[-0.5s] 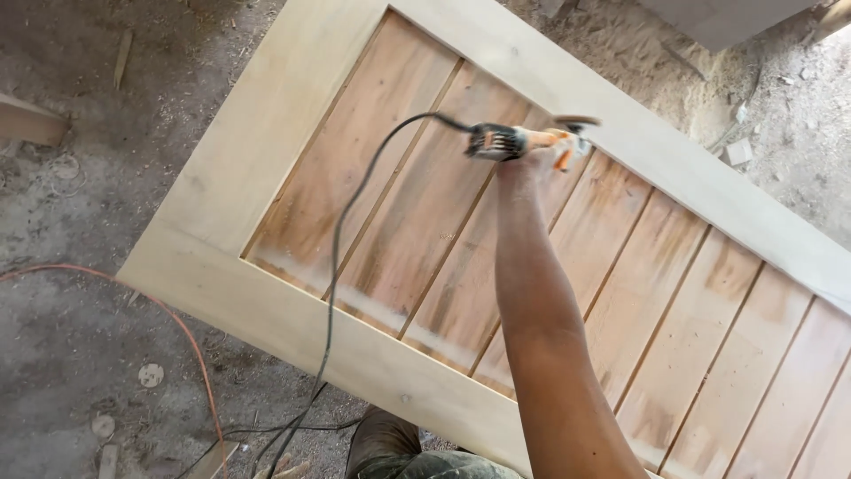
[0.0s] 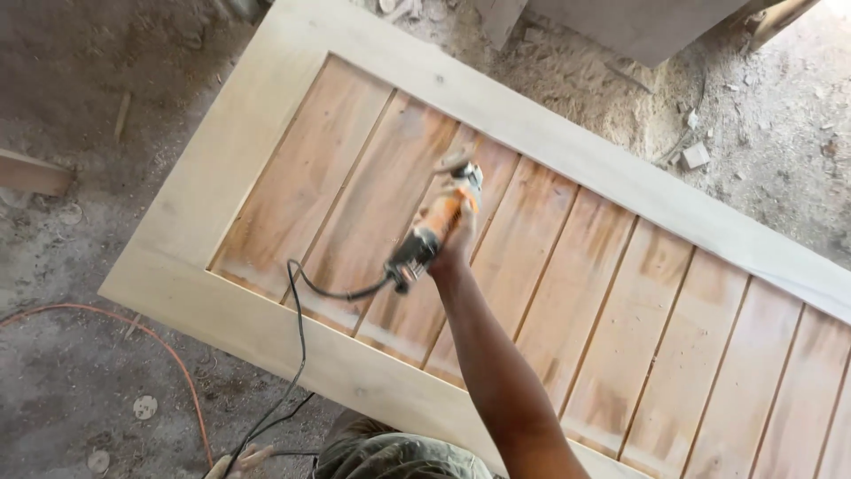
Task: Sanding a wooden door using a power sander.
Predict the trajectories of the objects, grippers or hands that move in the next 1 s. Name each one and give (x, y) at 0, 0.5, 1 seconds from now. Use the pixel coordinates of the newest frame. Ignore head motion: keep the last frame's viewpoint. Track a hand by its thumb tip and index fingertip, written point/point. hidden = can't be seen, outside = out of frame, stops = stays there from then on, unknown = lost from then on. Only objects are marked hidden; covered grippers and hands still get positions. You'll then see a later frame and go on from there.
orange and black power sander: (437, 221) (543, 268) (399, 97)
black power cord: (302, 339) (353, 354) (347, 338)
right hand: (468, 201)/(440, 196) (563, 253)/(536, 245) (402, 125)/(419, 99)

